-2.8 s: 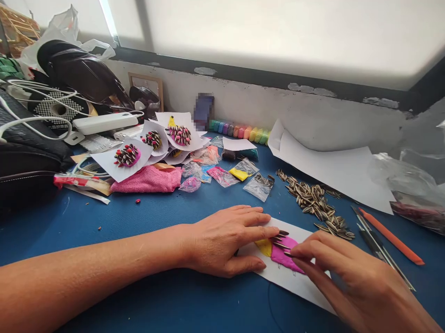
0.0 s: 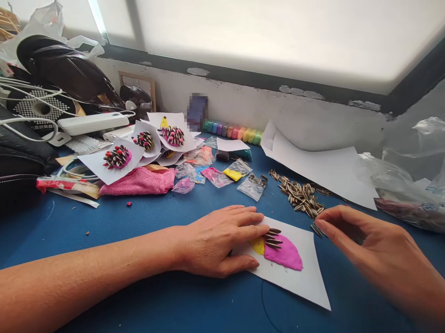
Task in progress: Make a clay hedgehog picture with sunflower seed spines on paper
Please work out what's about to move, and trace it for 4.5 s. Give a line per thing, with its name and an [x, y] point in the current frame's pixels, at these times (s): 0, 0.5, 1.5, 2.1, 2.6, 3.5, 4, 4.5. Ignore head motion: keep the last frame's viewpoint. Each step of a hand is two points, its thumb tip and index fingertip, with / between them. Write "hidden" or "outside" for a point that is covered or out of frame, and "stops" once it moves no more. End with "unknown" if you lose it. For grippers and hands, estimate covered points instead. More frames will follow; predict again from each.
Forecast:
striped sunflower seed: [315, 226] [274, 249] [270, 246] [269, 245] [273, 247] stops
right hand: [314, 221]/[315, 226] [287, 252]/[278, 257] [281, 251]/[276, 255] [279, 248]/[275, 258] [330, 223]/[329, 231] [325, 227]/[324, 236] [328, 224]/[320, 230] [318, 230]/[311, 228]

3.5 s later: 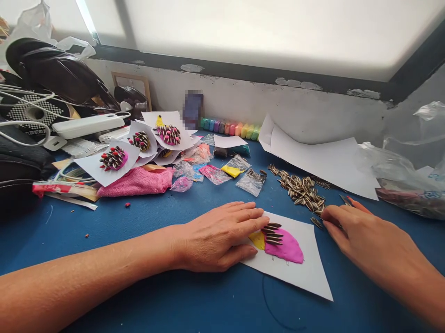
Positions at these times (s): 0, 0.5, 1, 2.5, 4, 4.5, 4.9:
white paper with pink and yellow clay hedgehog: [284, 251] [286, 249] [286, 248] [274, 246] [278, 236] [270, 231] [270, 231]
striped sunflower seed: hidden hidden [317, 223] [271, 241] [266, 233] [266, 233] hidden
striped sunflower seed: hidden hidden hidden hidden [317, 221] [291, 238] [268, 241]
left hand: [256, 251]/[272, 226] [260, 252]/[273, 228] [261, 252]/[275, 226] [257, 252]/[277, 222] [248, 241]/[266, 213] [249, 243]/[266, 214] [249, 241]/[256, 229]
right hand: [326, 219]/[326, 228] [329, 217]/[321, 223] [318, 222]/[311, 221] [282, 246]/[273, 246] [318, 219]/[318, 227] [297, 245]/[290, 241] [281, 250]/[269, 245]

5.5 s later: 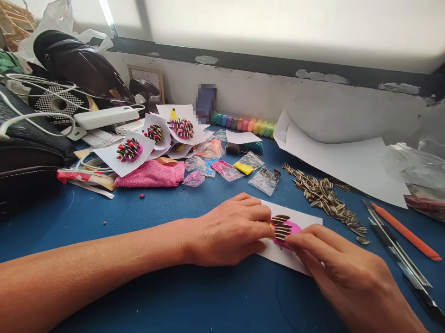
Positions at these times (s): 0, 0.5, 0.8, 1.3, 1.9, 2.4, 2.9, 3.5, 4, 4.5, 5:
white paper with pink and yellow clay hedgehog: [289, 234] [289, 234] [289, 234] [297, 237] [293, 236] [291, 240] [291, 240] [291, 240] [295, 241] stops
striped sunflower seed: hidden hidden hidden hidden hidden hidden hidden hidden hidden [323, 200] [323, 219]
left hand: [264, 243]/[275, 242] [266, 241]/[272, 245] [265, 243]/[270, 246] [272, 236]/[281, 223] [286, 277]/[286, 217] [286, 277]/[286, 217] [290, 304]/[298, 230] [277, 258]/[288, 216] [263, 247]/[279, 208] [266, 246]/[285, 210] [264, 246]/[286, 215]
right hand: [297, 247]/[285, 246] [299, 244]/[285, 248] [300, 243]/[282, 247] [319, 232]/[308, 234] [313, 237]/[299, 225] [309, 237]/[297, 225] [311, 233]/[298, 226] [317, 229]/[304, 223] [325, 207]/[316, 211] [327, 204]/[321, 209] [325, 218]/[316, 225]

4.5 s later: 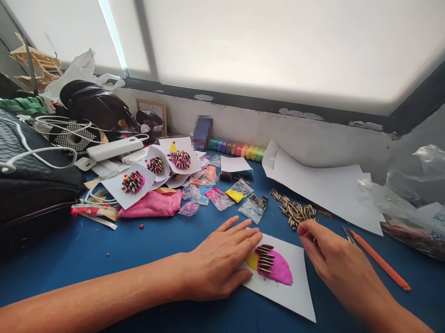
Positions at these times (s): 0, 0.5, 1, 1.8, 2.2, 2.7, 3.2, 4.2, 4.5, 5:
striped sunflower seed: [299, 230] [299, 249] [285, 244] [283, 248] [273, 249] [270, 249] [270, 249] [270, 248] [271, 249] hidden
left hand: [248, 276]/[266, 240] [246, 276]/[268, 244] [247, 276]/[271, 244] [247, 275]/[273, 245] [246, 275]/[272, 246] [247, 274]/[272, 245] [247, 274]/[271, 246] [246, 275]/[270, 246] [247, 276]/[270, 242] [248, 277]/[273, 247]
right hand: [302, 234]/[298, 238] [299, 249]/[294, 254] [289, 243]/[286, 249] [291, 246]/[285, 253] [280, 252]/[275, 257] [279, 250]/[271, 256] [278, 252]/[272, 257] [279, 248]/[275, 257] [299, 234]/[296, 238] [303, 229]/[300, 230]

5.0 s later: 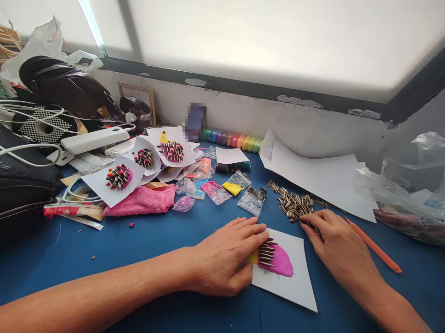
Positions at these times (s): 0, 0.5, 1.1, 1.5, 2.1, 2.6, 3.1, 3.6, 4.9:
striped sunflower seed: [301, 220] [306, 229] [274, 246] [272, 247] [271, 246] hidden hidden hidden hidden
striped sunflower seed: hidden hidden hidden hidden hidden hidden hidden [293, 221] [303, 232]
left hand: [249, 271]/[274, 239] [248, 269]/[272, 239] [262, 274]/[271, 237] [266, 285]/[272, 236] [266, 287]/[271, 237] [266, 285]/[271, 233] [264, 288]/[273, 235] [263, 289]/[277, 239] [269, 295]/[279, 243]
right hand: [303, 220]/[299, 221] [308, 227]/[308, 231] [284, 246]/[278, 253] [283, 246]/[275, 253] [279, 245]/[273, 254] [313, 229]/[306, 230] [310, 228]/[305, 230] [302, 228]/[293, 222] [307, 233]/[301, 233]

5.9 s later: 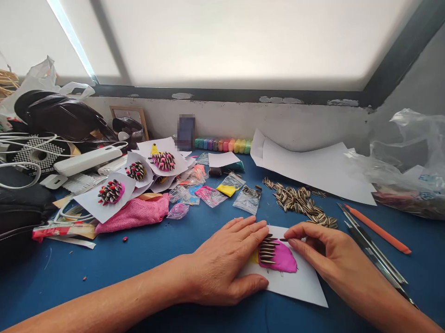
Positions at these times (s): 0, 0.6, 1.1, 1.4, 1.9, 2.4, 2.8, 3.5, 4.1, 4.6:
striped sunflower seed: [284, 240] [278, 237] [284, 232] [284, 234] [285, 230] [282, 233] [276, 236] stops
right hand: [287, 237]/[283, 242] [283, 239]/[277, 243] [292, 231]/[281, 235] [291, 233]/[283, 238] [290, 229]/[287, 237] [287, 234]/[283, 240] [283, 234]/[279, 241] [285, 234]/[278, 241] [282, 237]/[275, 245] [281, 239]/[274, 247]

